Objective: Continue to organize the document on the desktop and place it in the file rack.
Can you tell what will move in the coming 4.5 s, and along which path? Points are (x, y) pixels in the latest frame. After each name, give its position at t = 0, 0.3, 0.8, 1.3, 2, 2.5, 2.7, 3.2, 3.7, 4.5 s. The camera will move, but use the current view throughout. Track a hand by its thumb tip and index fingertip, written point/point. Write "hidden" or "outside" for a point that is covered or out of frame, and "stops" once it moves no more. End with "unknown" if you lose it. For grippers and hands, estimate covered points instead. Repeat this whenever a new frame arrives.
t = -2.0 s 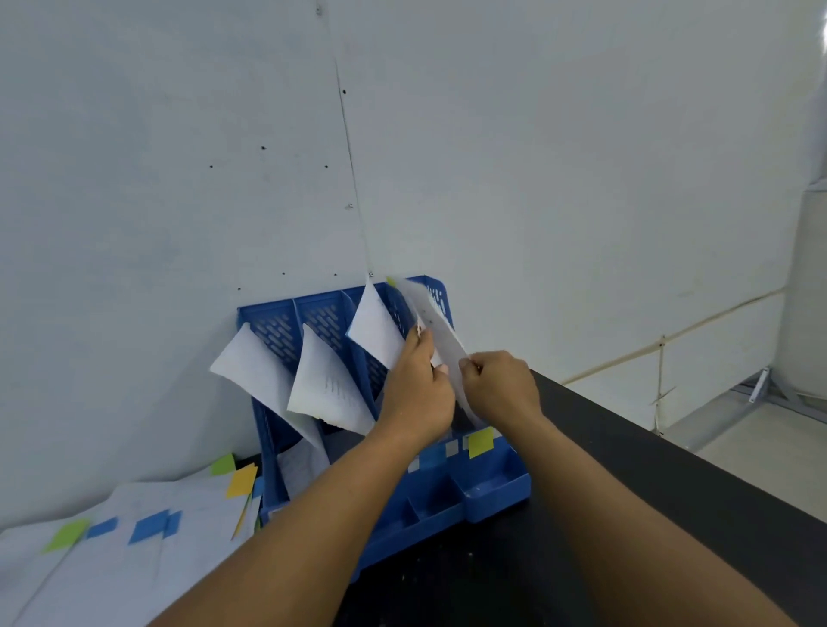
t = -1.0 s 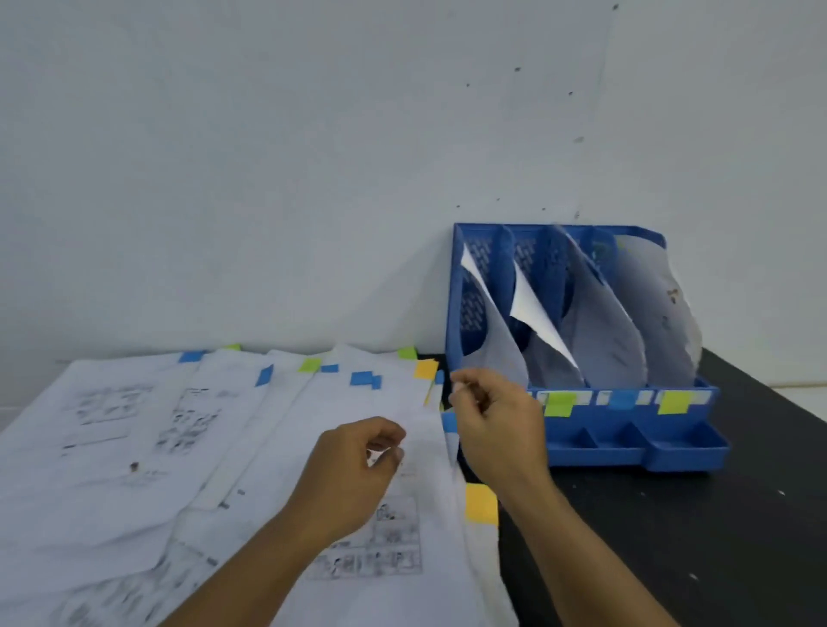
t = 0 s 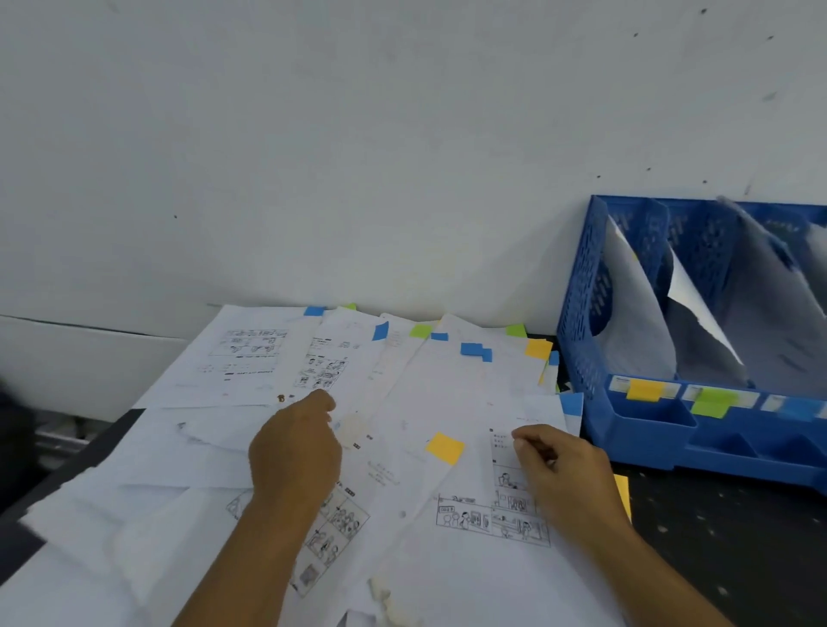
blue-tabbed comic sheet with green highlight: (320, 381) (383, 403) (502, 424) (554, 398) outside outside outside (782, 266) (773, 273) (786, 298)
left hand: (314, 419)/(331, 392) (442, 441)/(458, 426) (465, 435)/(447, 396) (452, 373)/(459, 364) (684, 279)/(680, 268) (822, 242)/(800, 274) (764, 229)/(763, 259) (762, 230)/(751, 263) (763, 274)/(757, 283) (358, 398)/(355, 384)
right hand: (522, 439)/(510, 431) (510, 412)/(500, 426) (547, 412)/(539, 399) (652, 383)/(634, 367) outside outside outside outside/(810, 318) outside (466, 412)/(459, 400)

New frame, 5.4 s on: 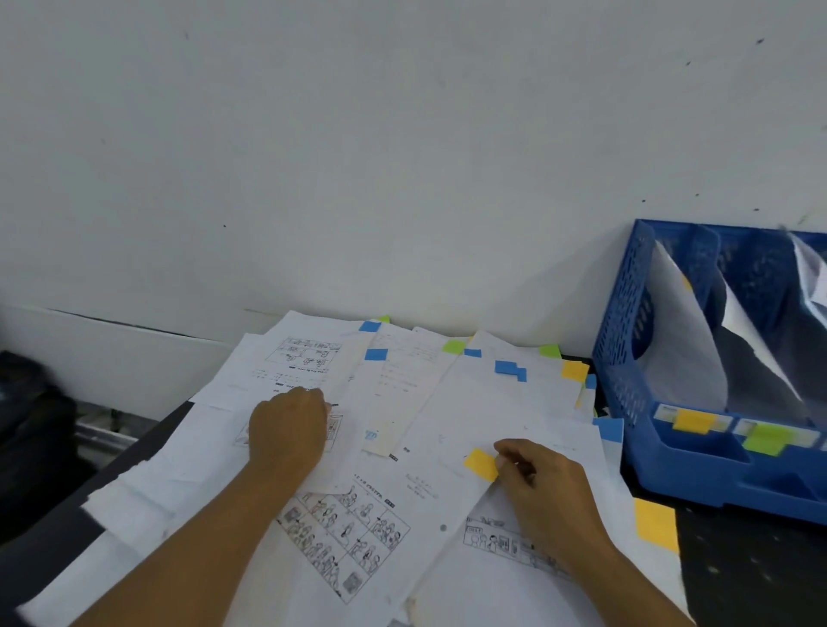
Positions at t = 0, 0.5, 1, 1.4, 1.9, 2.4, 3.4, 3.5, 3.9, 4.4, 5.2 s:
blue-tabbed sheet with small comic grid: (297, 368) (430, 432) (495, 404) (563, 414) outside outside outside outside (826, 310) outside outside
left hand: (322, 406)/(314, 420) (503, 458)/(505, 478) (451, 405)/(422, 369) (482, 378)/(490, 366) (653, 313)/(659, 306) outside/(791, 249) (812, 285)/(795, 272) (817, 289)/(785, 259) (825, 302)/(788, 265) (601, 424)/(608, 412) (461, 433)/(430, 401)
right hand: (504, 458)/(493, 444) (513, 404)/(498, 435) (547, 420)/(537, 408) (670, 382)/(646, 382) outside outside outside outside outside (699, 423)/(688, 402) (586, 502)/(597, 486)

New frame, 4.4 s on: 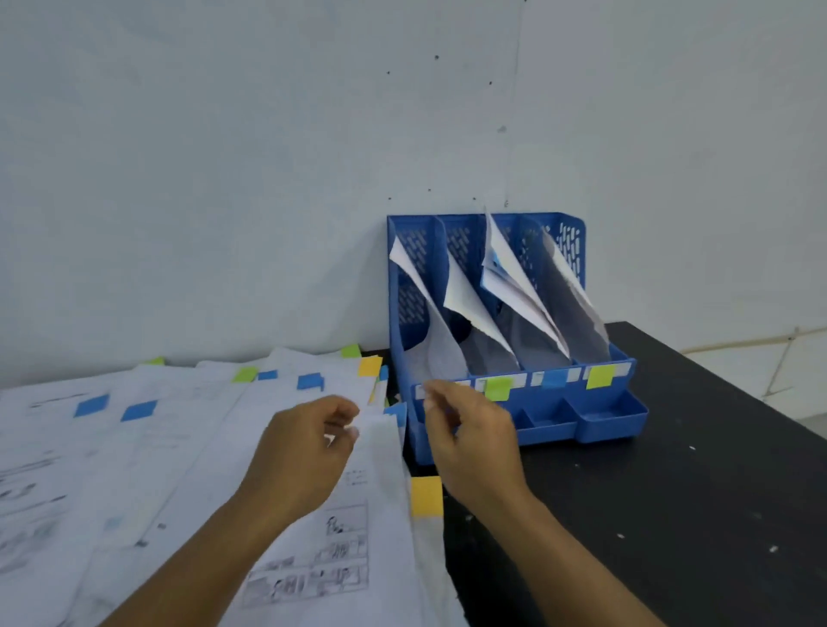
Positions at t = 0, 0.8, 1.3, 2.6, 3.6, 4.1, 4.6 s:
blue-tabbed comic sheet with stained corner: (45, 498) (45, 498) outside (317, 469) (714, 79) (560, 153) (513, 272)
left hand: (355, 426)/(360, 413) (217, 485)/(186, 456) (166, 534)/(130, 495) (247, 448)/(266, 428) (475, 269)/(456, 253) (521, 261)/(514, 278) (495, 269)/(493, 288)
right hand: (428, 400)/(421, 383) (359, 504)/(376, 481) (358, 506)/(374, 476) (392, 400)/(381, 404) (820, 103)/(776, 148) (623, 135)/(614, 177) (548, 302)/(546, 308)

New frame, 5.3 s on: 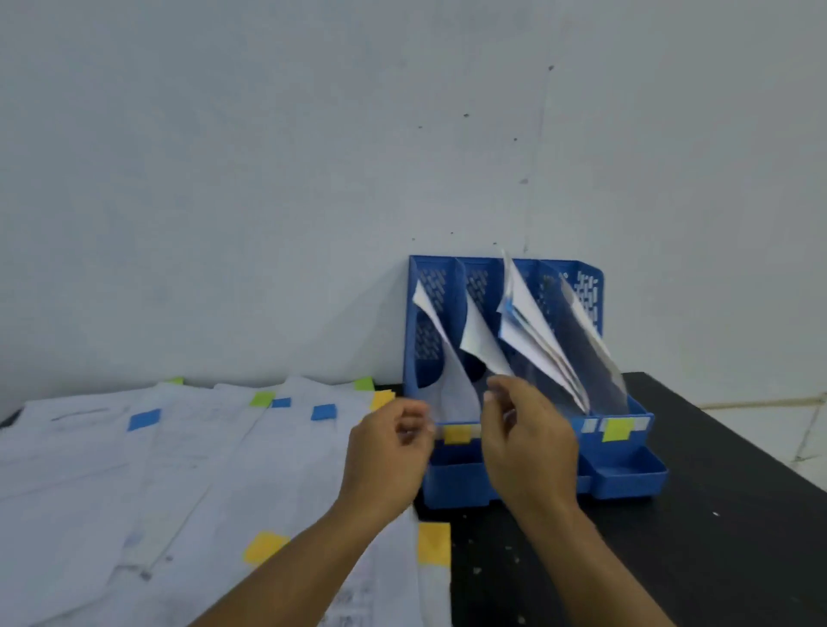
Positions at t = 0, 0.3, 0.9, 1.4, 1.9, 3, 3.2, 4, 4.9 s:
blue-tabbed text sheet with torn edge: (71, 498) (71, 498) outside (52, 540) (195, 549) (522, 374) (640, 234) (570, 254) (535, 335)
left hand: (433, 423)/(431, 407) (293, 490)/(296, 478) (150, 563)/(94, 514) (177, 592)/(150, 599) (271, 613)/outside (406, 344)/(404, 328) (446, 316)/(446, 313) (514, 309)/(511, 328) (449, 350)/(452, 350)
right hand: (492, 397)/(490, 378) (346, 469)/(346, 457) (303, 520)/(300, 509) (310, 518)/(307, 506) (319, 475)/(310, 504) (615, 329)/(601, 326) (743, 232)/(736, 229) (598, 270)/(583, 278) (526, 356)/(529, 337)

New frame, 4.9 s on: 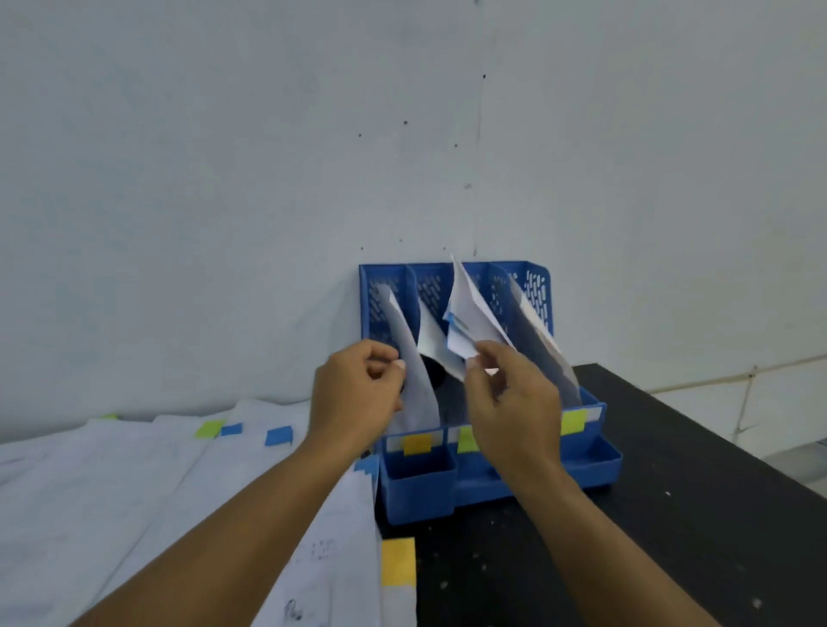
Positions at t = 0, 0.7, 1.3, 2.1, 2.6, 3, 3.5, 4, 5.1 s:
green-tabbed text sheet with blue stamp: (123, 498) (123, 498) (52, 538) (71, 529) (74, 543) (171, 585) (264, 532) (458, 334) (401, 224)
left hand: (398, 360)/(401, 359) (206, 621)/(192, 555) (84, 589)/(66, 614) (106, 603)/(56, 564) (85, 592)/(91, 592) outside (184, 499)/(203, 469) (286, 312)/(294, 308) (379, 288)/(381, 290)
right hand: (476, 359)/(478, 340) (283, 549)/(289, 548) (274, 586)/(275, 572) (284, 586)/(278, 581) (271, 550)/(268, 550) (285, 483)/(276, 488) (368, 449)/(345, 452) (556, 294)/(543, 307) (417, 188)/(410, 213)

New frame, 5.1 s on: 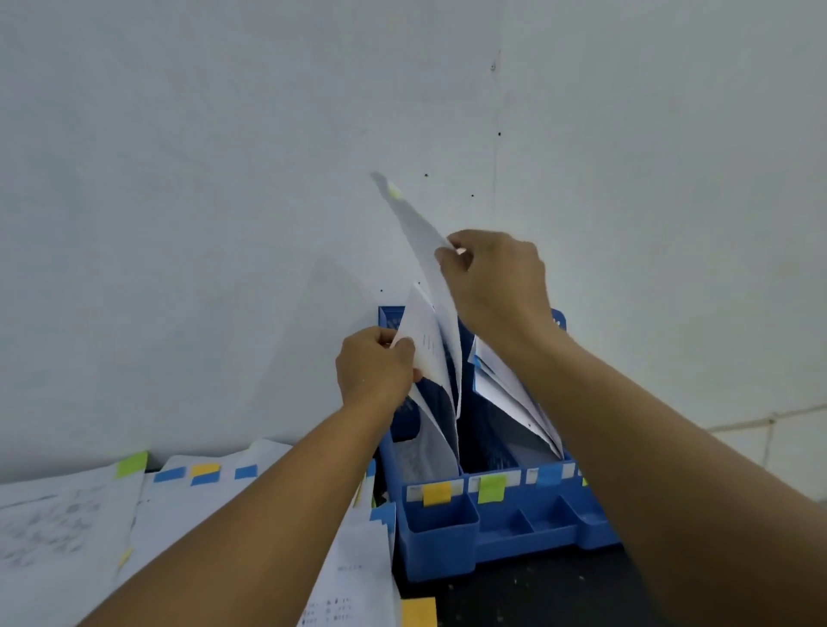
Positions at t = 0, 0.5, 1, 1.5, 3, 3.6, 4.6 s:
green-tabbed text sheet with blue stamp: (433, 278) (435, 360) (450, 367) (433, 397) stops
yellow-tabbed comic sheet: outside outside outside outside outside (254, 553) (317, 485)
left hand: (405, 334)/(407, 336) (401, 353)/(405, 339) (420, 373)/(417, 352) (280, 515)/(289, 505) (158, 573)/(159, 556) (237, 523)/(220, 490) (306, 437)/(320, 430)
right hand: (446, 243)/(439, 265) (463, 443)/(468, 441) (484, 396)/(483, 394) (386, 495)/(385, 467) (370, 539)/(382, 510) (409, 464)/(397, 475) (389, 428)/(388, 415)

